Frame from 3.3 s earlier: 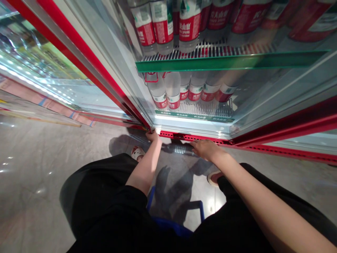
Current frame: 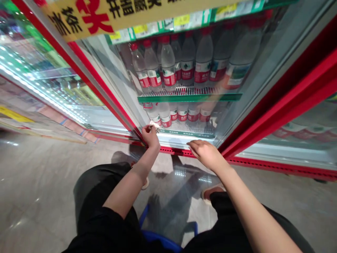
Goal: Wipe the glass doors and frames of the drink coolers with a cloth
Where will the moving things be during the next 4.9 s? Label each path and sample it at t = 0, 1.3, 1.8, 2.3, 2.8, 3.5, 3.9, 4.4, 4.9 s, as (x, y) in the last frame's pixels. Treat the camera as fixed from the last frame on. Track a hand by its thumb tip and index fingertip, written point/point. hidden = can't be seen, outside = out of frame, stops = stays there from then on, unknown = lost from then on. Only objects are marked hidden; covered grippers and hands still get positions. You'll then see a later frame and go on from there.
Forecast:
white cloth: (154, 126) (148, 26) hidden hidden hidden hidden hidden hidden hidden
left hand: (152, 125)/(149, 123) (146, 40)/outside unknown
right hand: (190, 147)/(186, 147) (183, 34)/outside unknown

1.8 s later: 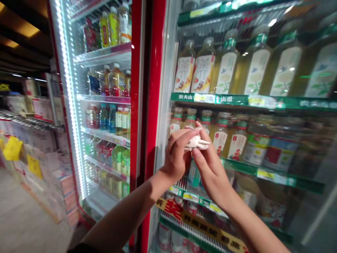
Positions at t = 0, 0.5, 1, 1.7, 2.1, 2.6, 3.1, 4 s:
white cloth: (196, 143) (112, 2) outside (79, 19) (65, 33) (20, 28) outside hidden
red-framed glass cooler door with neon logo: (103, 109) (103, 109) (103, 109) (103, 109) (132, 91) (121, 94) (10, 26) hidden
left hand: (194, 146)/(197, 128) (114, 33)/outside (64, 40)/(60, 21) (57, 78)/(61, 72) (62, 82)/(61, 83) (56, 81)/(55, 80) outside unknown
right hand: (192, 149)/(193, 121) (99, 3)/(105, 5) outside (80, 23)/(75, 15) (65, 37)/(64, 34) (16, 26)/(24, 28) outside unknown

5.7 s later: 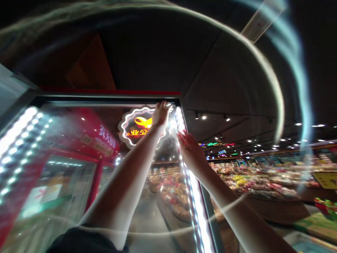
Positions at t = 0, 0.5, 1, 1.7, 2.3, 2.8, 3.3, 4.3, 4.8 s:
white cloth: (168, 108) (168, 107) (164, 106) (157, 108) (144, 107) (138, 105) (131, 104) (124, 106) (120, 107)
red-framed glass cooler door with neon logo: (108, 193) (110, 197) (114, 204) (109, 219) (116, 233) (124, 234) (127, 225) (126, 222) (135, 212)
left hand: (168, 110)/(175, 105) (167, 107)/(173, 104) (161, 109)/(170, 104) (155, 112)/(164, 108) (144, 113)/(153, 109) (139, 110)/(146, 106) (131, 110)/(140, 106) (125, 112)/(134, 108) (117, 111)/(128, 108)
right hand: (183, 146)/(174, 135) (183, 144)/(174, 134) (181, 144)/(169, 131) (178, 144)/(162, 128) (162, 143)/(152, 124) (148, 142)/(145, 123) (139, 143)/(138, 124) (138, 143)/(136, 123) (115, 141)/(115, 123)

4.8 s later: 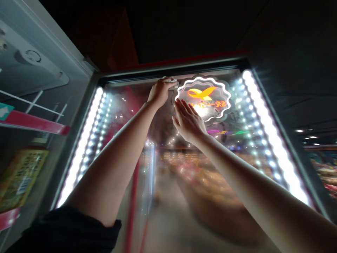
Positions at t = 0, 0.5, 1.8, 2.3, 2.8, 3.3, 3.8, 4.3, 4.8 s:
white cloth: (171, 82) (165, 86) (134, 84) (131, 85) (116, 86) (114, 88) (117, 93) (113, 101) (119, 99)
red-framed glass cooler door with neon logo: (176, 183) (181, 183) (183, 182) (178, 182) (173, 184) (169, 185) (169, 186) (166, 187) (169, 185)
left hand: (167, 87)/(178, 83) (160, 89)/(171, 86) (136, 88)/(144, 83) (130, 89)/(140, 84) (120, 86)/(126, 86) (118, 89)/(121, 87) (116, 94)/(124, 90) (113, 101)/(120, 96) (118, 101)/(126, 96)
right hand: (173, 116)/(171, 97) (174, 117)/(173, 101) (149, 117)/(150, 101) (149, 117)/(149, 100) (149, 117)/(149, 101) (135, 122)/(135, 106) stops

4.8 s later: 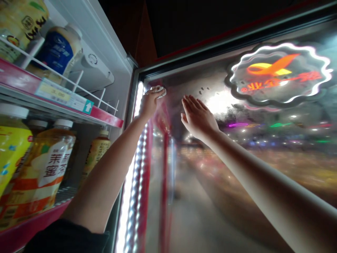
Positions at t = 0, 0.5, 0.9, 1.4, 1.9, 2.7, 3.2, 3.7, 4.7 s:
white cloth: (158, 92) (162, 91) (170, 89) (175, 89) (182, 85) (193, 79) (207, 75) (217, 74) (237, 71)
red-framed glass cooler door with neon logo: (232, 179) (234, 181) (236, 182) (238, 181) (241, 179) (246, 185) (241, 184) (241, 185) (236, 183)
left hand: (158, 94)/(166, 88) (162, 94)/(170, 89) (170, 91)/(178, 87) (173, 93)/(184, 90) (181, 89)/(191, 84) (191, 86)/(204, 80) (206, 83)/(219, 76) (211, 82)/(228, 74) (229, 81)/(251, 69)
right hand: (182, 114)/(180, 98) (183, 114)/(181, 99) (184, 113)/(182, 99) (212, 108)/(211, 86) (216, 109)/(214, 91) (233, 107)/(230, 82) (246, 106)/(242, 85) (250, 108)/(244, 86) (283, 109)/(275, 83)

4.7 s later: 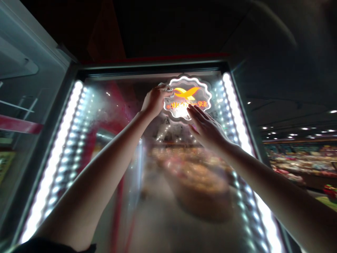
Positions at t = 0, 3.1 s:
white cloth: (167, 91) (203, 90)
left hand: (162, 97)/(177, 91) (203, 98)/(213, 89)
right hand: (189, 124)/(184, 106) (230, 128)/(217, 111)

